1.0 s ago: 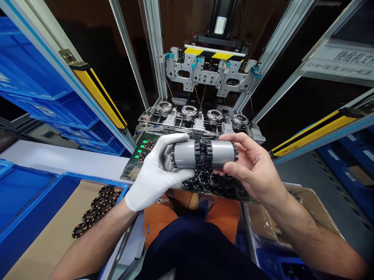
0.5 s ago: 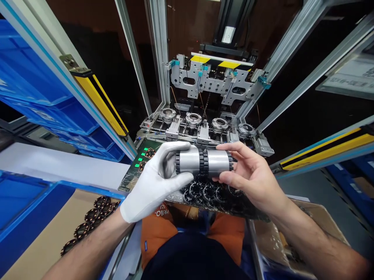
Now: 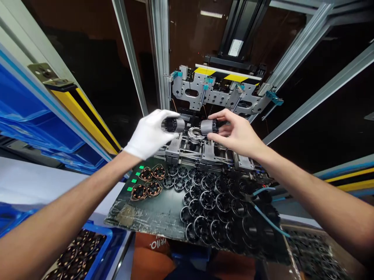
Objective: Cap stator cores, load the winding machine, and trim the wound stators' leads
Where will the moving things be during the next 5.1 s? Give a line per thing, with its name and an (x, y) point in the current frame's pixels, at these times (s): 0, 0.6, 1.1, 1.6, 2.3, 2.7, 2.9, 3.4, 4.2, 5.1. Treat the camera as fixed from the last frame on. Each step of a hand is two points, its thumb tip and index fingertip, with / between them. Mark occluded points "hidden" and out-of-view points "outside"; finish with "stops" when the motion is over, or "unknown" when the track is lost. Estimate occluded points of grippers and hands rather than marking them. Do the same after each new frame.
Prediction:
steel stator core with black caps: (174, 124) (167, 121) (167, 119) (171, 129) (169, 125) stops
steel stator core with black caps: (209, 127) (199, 129) (197, 127) (193, 133) (199, 131) stops
steel stator core with black caps: hidden hidden hidden hidden hidden hidden hidden (259, 249) (213, 146) (213, 145)
left hand: (178, 135)/(178, 118) (168, 129)/(171, 119) (166, 128)/(172, 119) (166, 139)/(172, 121) (206, 214)/(212, 191) (252, 240)/(253, 227) (251, 236)/(249, 226) (265, 270)/(255, 263) (221, 155)/(213, 140) (222, 154)/(213, 137)
right hand: (207, 137)/(208, 122) (198, 135)/(194, 126) (197, 134)/(193, 126) (193, 144)/(193, 130) (264, 219)/(266, 216) (274, 225)/(265, 215) (279, 223)/(268, 213) (270, 243)/(269, 237) (249, 163)/(251, 151) (247, 162)/(250, 149)

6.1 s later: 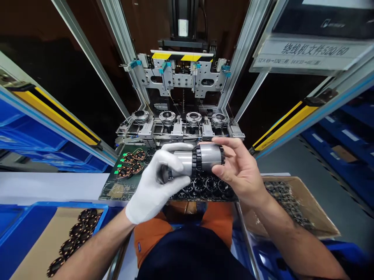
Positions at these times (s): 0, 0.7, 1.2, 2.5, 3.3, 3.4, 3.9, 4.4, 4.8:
steel stator core with black caps: (182, 163) (183, 163) (190, 127) (195, 114) stops
steel stator core with black caps: (210, 157) (218, 161) hidden (221, 111) (221, 116) stops
left hand: (192, 179)/(179, 165) (195, 185)/(189, 162) (196, 141)/(195, 118) (208, 124)/(197, 105) (204, 121)/(200, 108) (212, 138)/(208, 117) (211, 172)/(218, 146) (214, 173)/(217, 146) (215, 174)/(218, 144)
right hand: (212, 170)/(214, 141) (219, 180)/(218, 147) unknown

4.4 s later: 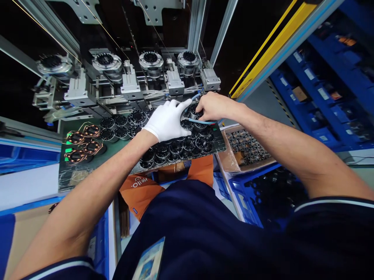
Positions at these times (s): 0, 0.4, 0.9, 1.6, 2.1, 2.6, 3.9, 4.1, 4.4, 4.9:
copper-wound stator: (76, 156) (76, 156) (76, 156) (76, 156) (76, 156) (76, 156) (77, 159) (40, 178) (61, 210) (147, 242)
left hand: (188, 133)/(188, 99) (190, 134)/(188, 96) (148, 138)/(134, 105) (170, 136)/(161, 102) (162, 125)/(148, 92) (62, 88)/(52, 57) (90, 158)/(76, 154) (56, 171)/(31, 163) (90, 195)/(81, 187) (174, 250)/(168, 190)
right hand: (200, 119)/(200, 119) (201, 120)/(198, 118) (195, 131)/(185, 112) (174, 136)/(162, 110) (173, 131)/(162, 97) (149, 85)/(139, 51) (215, 137)/(215, 129) (211, 138)/(214, 130) (210, 136)/(214, 130) (173, 231)/(145, 250)

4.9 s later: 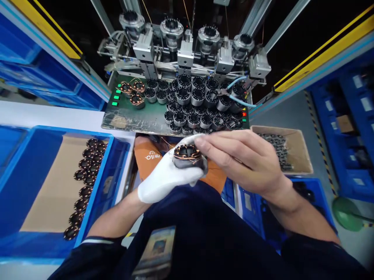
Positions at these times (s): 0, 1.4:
copper-wound stator: (188, 156) (152, 160)
left hand: (208, 170)/(204, 136) (160, 159)/(156, 156)
right hand: (210, 158)/(193, 151) (231, 107)/(230, 106)

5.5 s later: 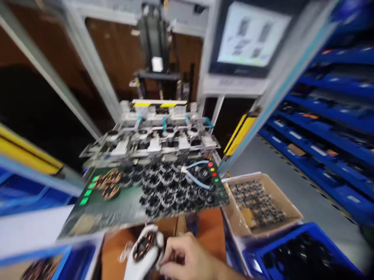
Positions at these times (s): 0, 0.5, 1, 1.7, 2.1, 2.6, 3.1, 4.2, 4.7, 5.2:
copper-wound stator: hidden (134, 279) outside outside (153, 266) (152, 268) (156, 264) (128, 208) stops
copper-wound stator: (111, 191) (111, 191) (111, 191) (111, 191) (111, 191) (111, 191) (111, 191) (111, 191) (101, 236) (135, 259)
right hand: (154, 273)/(160, 266) (140, 269)/(145, 255) (162, 241)/(166, 244) (166, 274)/outside (170, 271)/(185, 278) (171, 262)/(179, 263) (173, 271)/(187, 259) outside (168, 264)/(151, 262) (156, 255)/(157, 263)

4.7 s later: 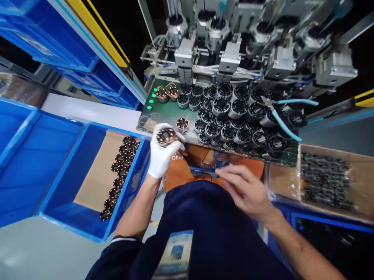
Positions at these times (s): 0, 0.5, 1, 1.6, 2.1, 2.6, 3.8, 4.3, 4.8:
copper-wound stator: (167, 137) (199, 167) (198, 167) (204, 168) (206, 176) (208, 183) (215, 203) (225, 182) (222, 196)
left hand: (179, 139)/(173, 127) (217, 178)/(211, 162) (218, 173)/(205, 155) (212, 170)/(213, 164) unknown
right hand: (223, 183)/(212, 176) (233, 178)/(230, 183) (231, 195)/(226, 193) (225, 194)/(235, 208) (227, 213)/(237, 217) (213, 168)/(217, 174) (224, 196)/(230, 200) (231, 179)/(243, 192) (249, 229)/(239, 194)

